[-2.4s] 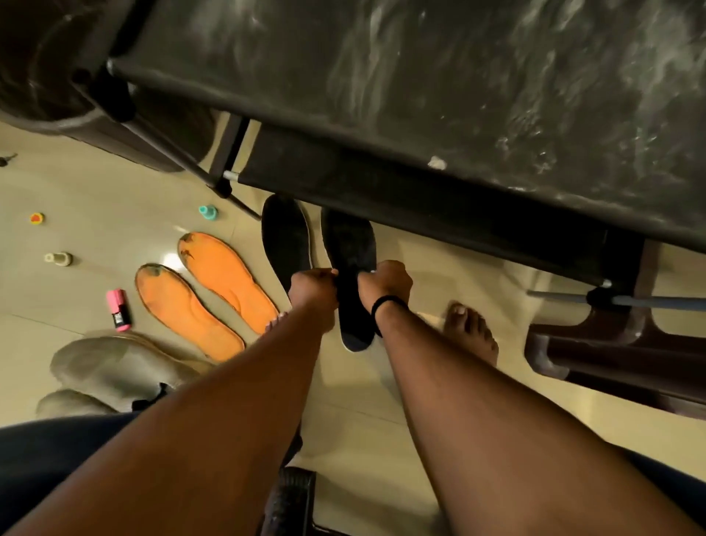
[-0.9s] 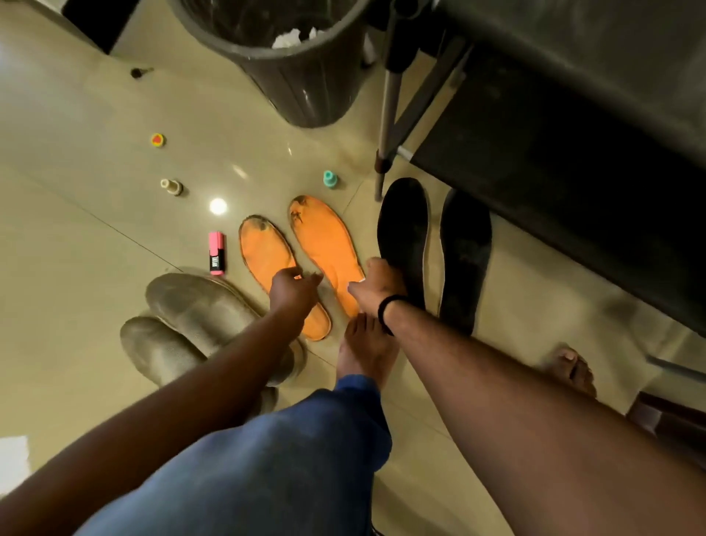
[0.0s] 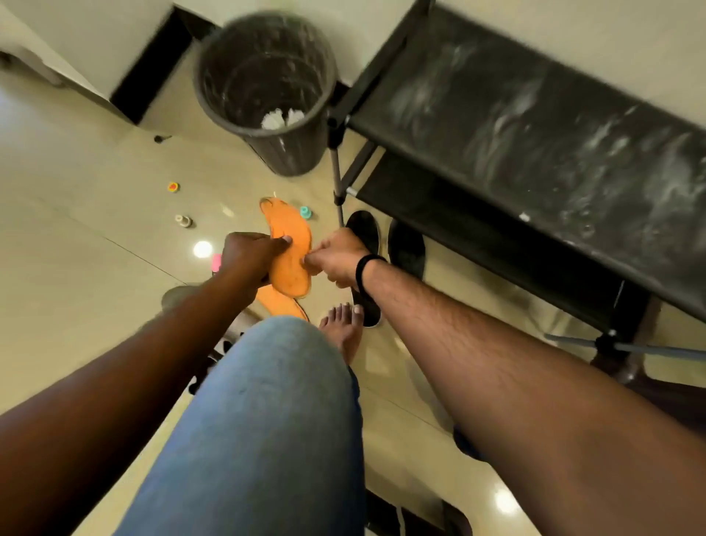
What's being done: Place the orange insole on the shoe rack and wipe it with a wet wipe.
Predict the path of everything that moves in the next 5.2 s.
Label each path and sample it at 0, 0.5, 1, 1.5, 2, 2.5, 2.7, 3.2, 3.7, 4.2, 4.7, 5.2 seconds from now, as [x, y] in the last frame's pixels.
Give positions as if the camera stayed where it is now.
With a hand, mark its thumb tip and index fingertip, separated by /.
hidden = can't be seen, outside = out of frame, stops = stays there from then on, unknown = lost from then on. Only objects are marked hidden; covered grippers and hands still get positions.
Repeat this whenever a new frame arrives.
orange insole: [288, 248] [489, 129] [548, 171] [528, 181] [581, 158] outside [647, 155] [596, 175] [595, 173] [606, 175] [619, 182] [589, 185]
white wet wipe: hidden hidden [620, 191] [567, 177] [644, 115] outside outside [563, 184] [522, 190] [516, 187] [522, 175] [537, 178]
left hand: [290, 231]/[281, 241] [472, 133]/[463, 136] [546, 172]/[525, 139] [479, 237]/[454, 240] [532, 175]/[545, 182] outside [590, 139]/[602, 133] [505, 191]/[528, 159] [506, 195]/[502, 171] [506, 196]/[507, 176] [505, 196]/[501, 170] [505, 198]/[497, 176]
right hand: [306, 260]/[310, 262] [520, 201]/[528, 210] [591, 186]/[597, 196] [572, 178]/[556, 168] [639, 116]/[656, 96] outside outside [558, 185]/[551, 176] [540, 194]/[516, 193] [512, 186]/[509, 184] [527, 176]/[543, 148] [529, 181]/[544, 161]

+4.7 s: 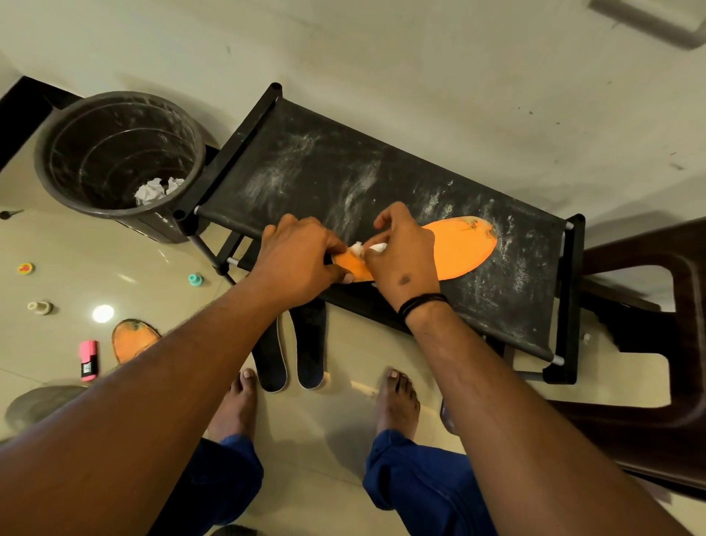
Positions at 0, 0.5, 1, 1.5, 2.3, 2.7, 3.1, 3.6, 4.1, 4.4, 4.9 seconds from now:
orange insole: [439, 250] [419, 253] [440, 244] [407, 253] [385, 226] [379, 233] [351, 241] stops
white wet wipe: [366, 249] [378, 251] [365, 265] [401, 236] [414, 215] [429, 232] [413, 228] [407, 223] [416, 219] [382, 235] [377, 234]
left hand: [353, 270]/[349, 245] [352, 272]/[347, 250] [350, 269]/[349, 246] [372, 233]/[379, 228] [387, 219]/[375, 206] [370, 270]/[372, 259] [375, 287]/[377, 252] [379, 287]/[382, 250] [377, 288]/[383, 253] [377, 289]/[387, 255] [375, 290]/[382, 262]
right hand: [371, 249]/[377, 226] [373, 253]/[380, 237] [364, 268]/[372, 250] [408, 233]/[415, 207] [417, 218]/[427, 215] [420, 238]/[424, 229] [425, 233]/[414, 229] [419, 227]/[409, 223] [428, 224]/[415, 223] [391, 237]/[380, 237] [392, 234]/[379, 233]

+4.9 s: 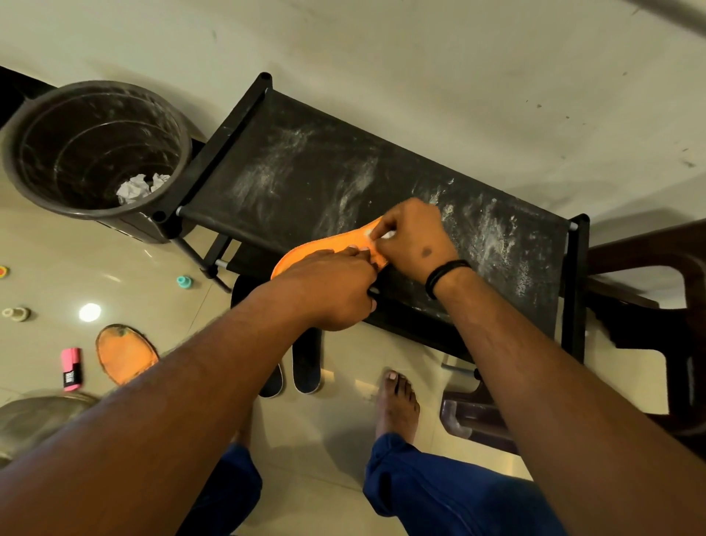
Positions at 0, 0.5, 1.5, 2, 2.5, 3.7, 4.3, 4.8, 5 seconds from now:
white wet wipe: [377, 234] [369, 228] [358, 226] [399, 220] [397, 225] [391, 238] [417, 216] [381, 216] [420, 209]
left hand: [377, 296]/[383, 265] [378, 298]/[383, 277] [385, 301]/[382, 289] [382, 303]/[382, 278] [379, 303]/[380, 276] [379, 301]/[380, 269] [381, 301]/[383, 262] [382, 303]/[383, 274] [381, 302]/[383, 265]
right hand: [393, 235]/[379, 233] [380, 229]/[366, 229] [373, 230]/[356, 228] [395, 224]/[379, 222] [401, 228]/[385, 227] [400, 235]/[398, 244] [428, 222]/[416, 214] [396, 218]/[386, 216] [427, 216]/[416, 209]

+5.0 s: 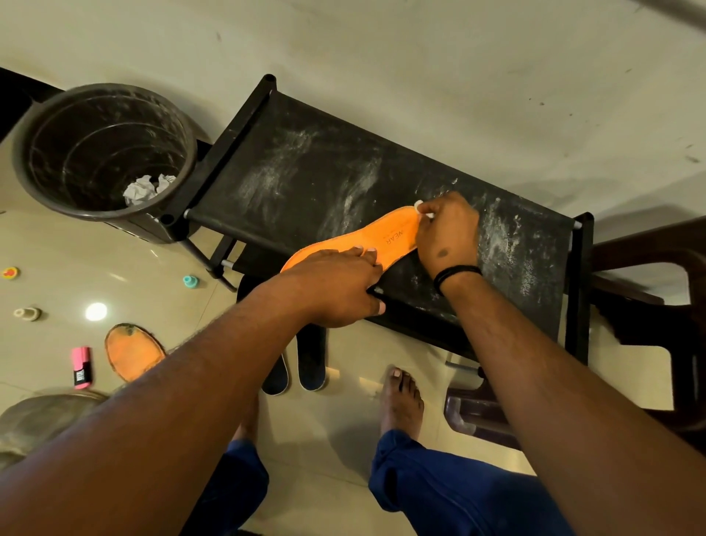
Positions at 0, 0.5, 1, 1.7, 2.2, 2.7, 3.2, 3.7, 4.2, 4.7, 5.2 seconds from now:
orange insole: [356, 240] [356, 240] [355, 240] [354, 240] [350, 240] [354, 241] [359, 240] [363, 266] [394, 155] [372, 239] [364, 233]
white wet wipe: [422, 208] [407, 214] [408, 224] [381, 254] [370, 241] [373, 225] [415, 226] [391, 210] [434, 127] [400, 214] [382, 253]
left hand: [385, 301]/[386, 264] [383, 300]/[386, 262] [382, 298]/[386, 261] [381, 304]/[390, 262] [381, 304]/[378, 281] [381, 306]/[380, 286] [377, 294]/[363, 290] [387, 217]/[390, 168] [316, 143]/[303, 123] [338, 277]/[337, 267] [381, 316]/[370, 293]
right hand: [430, 215]/[419, 208] [420, 223]/[403, 219] [417, 229]/[401, 232] [386, 255]/[379, 258] [378, 239]/[368, 240] [385, 223]/[372, 220] [417, 225]/[417, 226] [387, 211]/[384, 208] [451, 122]/[449, 116] [403, 214]/[399, 211] [375, 259]/[371, 259]

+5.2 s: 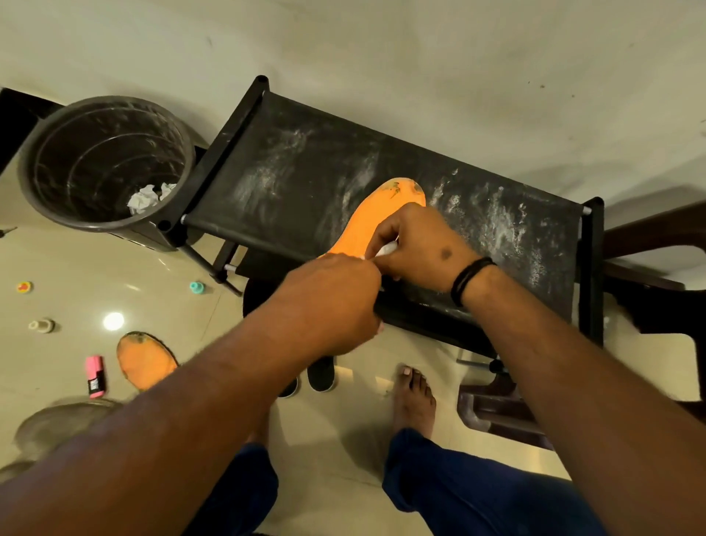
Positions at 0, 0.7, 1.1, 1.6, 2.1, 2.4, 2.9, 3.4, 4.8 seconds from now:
orange insole: [362, 230] [362, 240] [363, 238] [364, 234] [359, 236] [341, 235] [340, 231] [371, 210] [326, 230]
white wet wipe: [383, 250] [396, 229] [387, 233] [401, 223] [401, 218] [351, 235] [350, 226] [336, 228] [407, 224]
left hand: [383, 314]/[372, 291] [357, 319]/[370, 281] [333, 288]/[370, 261] [311, 261]/[357, 241] [310, 266]/[351, 250] [316, 276]/[344, 278] [330, 283]/[348, 284] [332, 281]/[341, 288] [360, 283]/[365, 268]
right hand: [375, 256]/[371, 256] [402, 227]/[396, 228] [389, 233]/[385, 234] [405, 224]/[399, 226] [412, 218]/[400, 218] [366, 229]/[352, 228] [359, 227]/[346, 225] [354, 228]/[342, 225] [414, 228]/[401, 229]

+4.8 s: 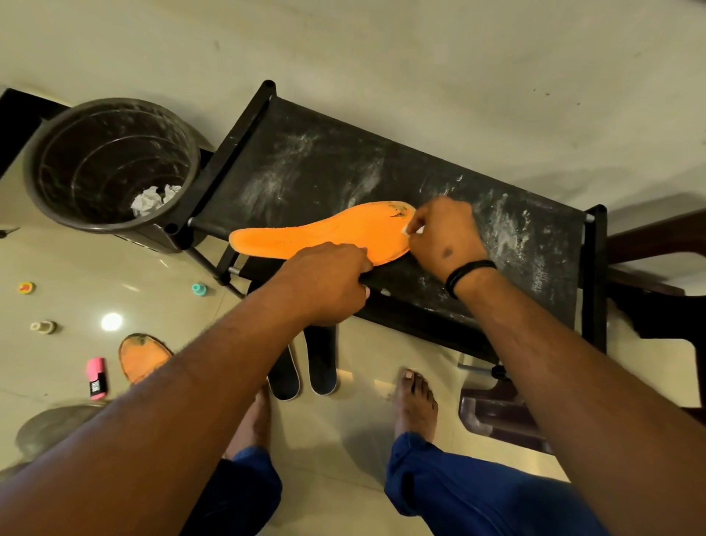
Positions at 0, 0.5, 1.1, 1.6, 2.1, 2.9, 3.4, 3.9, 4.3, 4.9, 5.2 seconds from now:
white wet wipe: [413, 229] [400, 223] [374, 219] [379, 210] [395, 207] [400, 214] [387, 249] [377, 235] [390, 220] [382, 215] [344, 217]
right hand: [420, 233]/[407, 233] [413, 227]/[400, 225] [383, 220]/[369, 220] [377, 213]/[362, 212] [416, 208]/[400, 205] [405, 219]/[394, 220] [387, 249]/[380, 254] [383, 235]/[376, 238] [404, 219]/[397, 218] [400, 214]/[394, 217] [351, 222]/[343, 214]

